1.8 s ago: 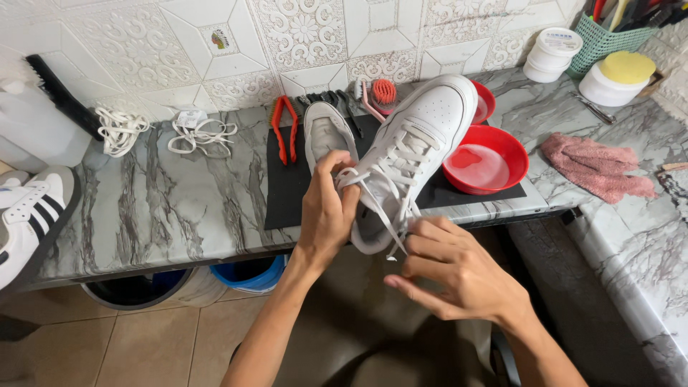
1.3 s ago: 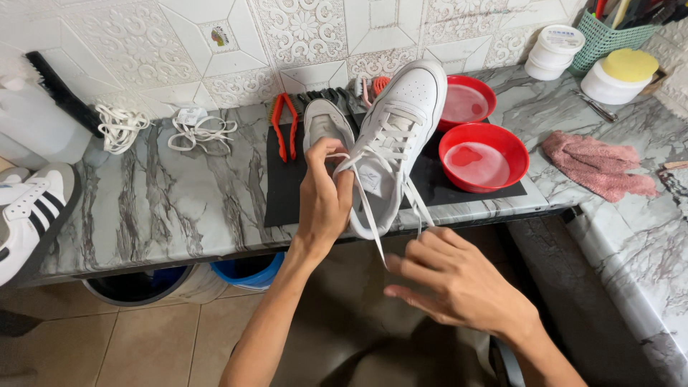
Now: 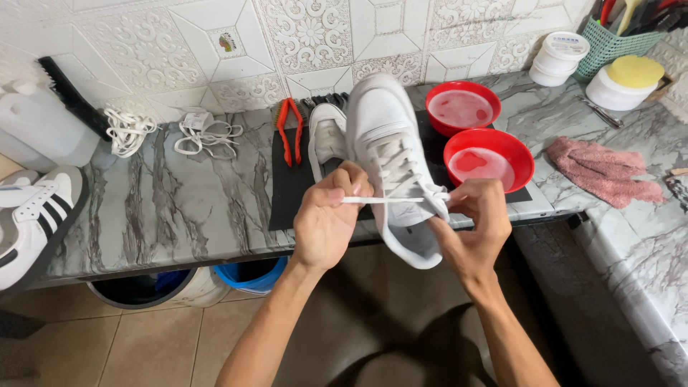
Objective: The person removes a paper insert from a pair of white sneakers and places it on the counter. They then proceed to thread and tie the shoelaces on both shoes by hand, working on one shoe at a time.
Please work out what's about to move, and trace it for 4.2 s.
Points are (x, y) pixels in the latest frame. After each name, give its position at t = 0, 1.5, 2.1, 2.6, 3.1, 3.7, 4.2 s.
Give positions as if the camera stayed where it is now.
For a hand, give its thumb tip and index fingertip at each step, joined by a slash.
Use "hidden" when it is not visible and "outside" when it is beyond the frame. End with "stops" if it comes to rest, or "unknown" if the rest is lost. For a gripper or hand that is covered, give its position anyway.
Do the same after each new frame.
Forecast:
white sneaker: (394, 167) (403, 167) (399, 162) (408, 158) (409, 175) (391, 170) (402, 166)
white shoelace: (393, 191) (392, 215) (397, 167) (403, 169) (395, 202) (389, 203) (404, 177)
left hand: (350, 194)/(343, 212) (349, 301)/(355, 301) (375, 218)/(360, 155) (364, 187)/(366, 159) (362, 178)/(358, 156) (347, 172)/(342, 140) (359, 177)/(385, 167)
right hand: (426, 209)/(452, 196) (433, 200)/(448, 217) (417, 209)/(430, 226) (419, 210)/(396, 185) (448, 308)/(458, 287) (429, 363)/(419, 329) (407, 254)/(431, 216)

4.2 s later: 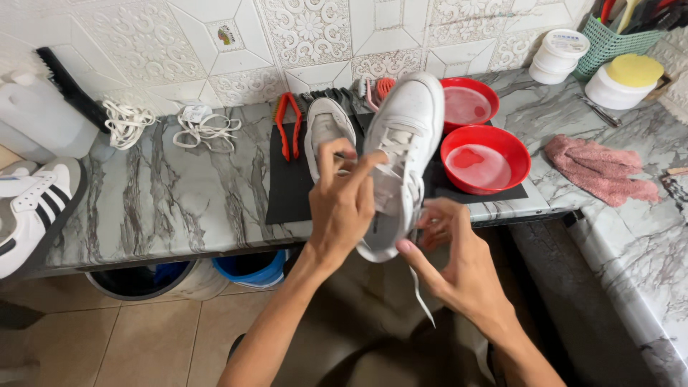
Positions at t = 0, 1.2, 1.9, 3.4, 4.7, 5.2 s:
white sneaker: (398, 161) (398, 185) (390, 186) (414, 155) (399, 168) (393, 174)
white shoelace: (400, 172) (404, 182) (398, 182) (412, 150) (394, 155) (388, 179)
left hand: (355, 172)/(381, 162) (421, 205)/(416, 204) (421, 211)/(415, 209) (375, 174)/(380, 184) (369, 172)/(370, 180) (362, 164)/(358, 175)
right hand: (402, 249)/(426, 211) (432, 205)/(441, 217) (427, 204)/(439, 219) (428, 192)/(402, 173) (369, 212)/(376, 191) (383, 240)/(405, 228)

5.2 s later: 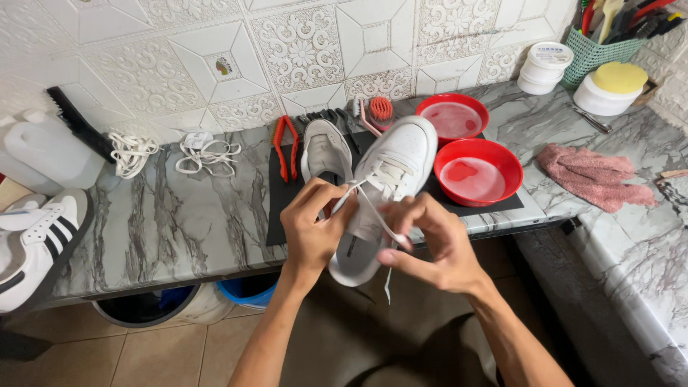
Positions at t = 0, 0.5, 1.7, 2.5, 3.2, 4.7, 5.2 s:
white sneaker: (382, 193) (384, 190) (396, 186) (384, 194) (377, 192) (393, 210) (404, 188)
white shoelace: (376, 199) (382, 204) (396, 174) (391, 205) (393, 202) (388, 196) (402, 181)
left hand: (352, 186)/(348, 196) (357, 184)/(350, 203) (384, 228)/(389, 200) (345, 210)/(353, 210) (346, 213)/(365, 183) (379, 211)/(378, 212) (387, 229)/(340, 169)
right hand: (375, 259)/(395, 246) (387, 332)/(435, 323) (418, 223)/(411, 176) (454, 246)/(466, 239) (409, 278)/(431, 242) (427, 232)/(434, 230) (433, 220)/(444, 220)

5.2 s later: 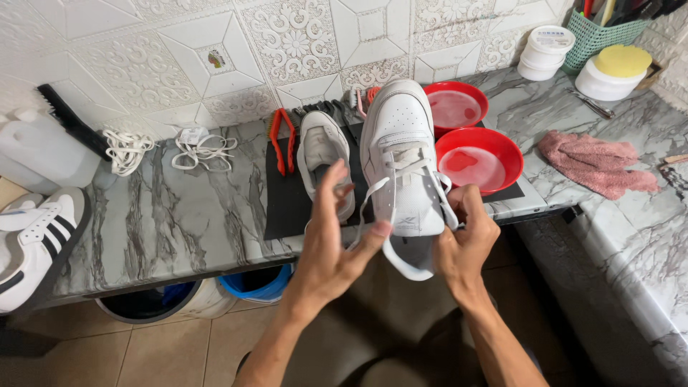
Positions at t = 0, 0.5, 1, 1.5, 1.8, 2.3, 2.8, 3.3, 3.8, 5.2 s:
white sneaker: (404, 177) (372, 183) (376, 193) (372, 184) (370, 179) (346, 159) (379, 196) (385, 206) (395, 209) (408, 191)
white shoelace: (402, 170) (375, 180) (369, 188) (383, 204) (391, 216) (420, 222) (373, 175) (377, 195) (369, 188) (399, 168)
left hand: (386, 219)/(338, 159) (368, 189)/(329, 149) (352, 181)/(327, 149) (333, 172)/(320, 146) (331, 165)/(317, 140) (318, 160)/(318, 132) (385, 202)/(379, 194) (356, 194)/(355, 199) (322, 183)/(328, 183) (391, 237)/(345, 171)
right hand: (434, 209)/(445, 209) (392, 234)/(408, 196) (371, 229)/(397, 233) (441, 339)/(429, 280) outside/(494, 350) (481, 330)/(492, 310) (406, 222)/(414, 209) (419, 203)/(424, 214) (426, 206)/(435, 210) (444, 195)/(453, 211)

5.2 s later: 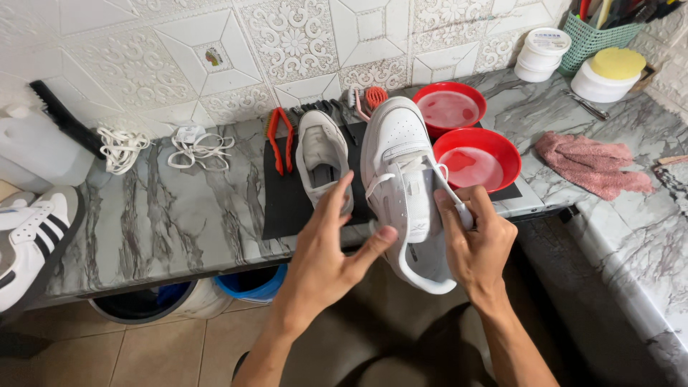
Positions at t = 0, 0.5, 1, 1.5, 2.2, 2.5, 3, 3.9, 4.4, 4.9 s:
white sneaker: (409, 191) (398, 197) (400, 219) (408, 219) (387, 186) (379, 180) (400, 187) (387, 209) (403, 209) (395, 213)
white shoelace: (400, 169) (386, 183) (400, 206) (407, 215) (405, 226) (401, 235) (398, 174) (383, 192) (373, 184) (372, 194)
left hand: (394, 237)/(346, 171) (386, 199)/(358, 151) (383, 200)/(361, 161) (382, 191)/(371, 198) (355, 154)/(345, 156) (346, 155)/(339, 155) (367, 191)/(396, 161) (391, 201)/(383, 173) (329, 176)/(324, 175) (350, 188)/(348, 191)
right hand: (444, 195)/(454, 212) (399, 214)/(401, 188) (417, 256)/(433, 242) (446, 326)/(425, 250) outside/(411, 366) outside/(452, 384) (410, 235)/(428, 199) (421, 203)/(422, 210) (433, 200)/(438, 206) (426, 202)/(431, 208)

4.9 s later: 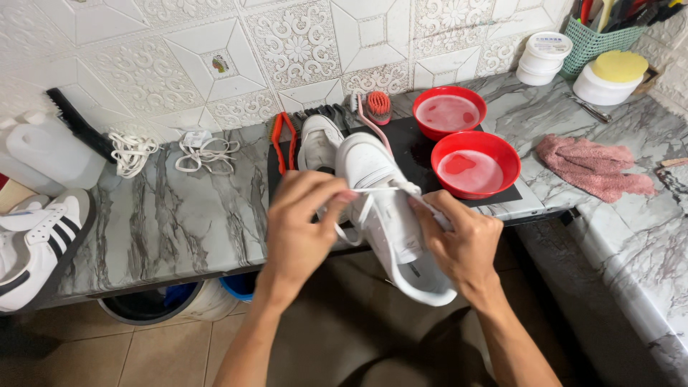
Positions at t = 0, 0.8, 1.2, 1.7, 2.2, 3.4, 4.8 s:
white sneaker: (391, 215) (385, 215) (382, 220) (417, 220) (407, 227) (406, 244) (399, 254)
white shoelace: (368, 197) (387, 196) (390, 197) (380, 276) (390, 238) (321, 179) (379, 215)
left hand: (346, 191)/(344, 193) (386, 206)/(371, 196) (385, 208)/(370, 219) (368, 282)/(328, 288) (387, 224)/(378, 214) (227, 88)/(228, 84) (365, 165)/(370, 169)
right hand: (422, 204)/(426, 210) (416, 209)/(415, 217) (415, 218)/(410, 222) (445, 206)/(452, 213) (430, 215)/(438, 222) (424, 230)/(437, 240) (423, 242)/(424, 245)

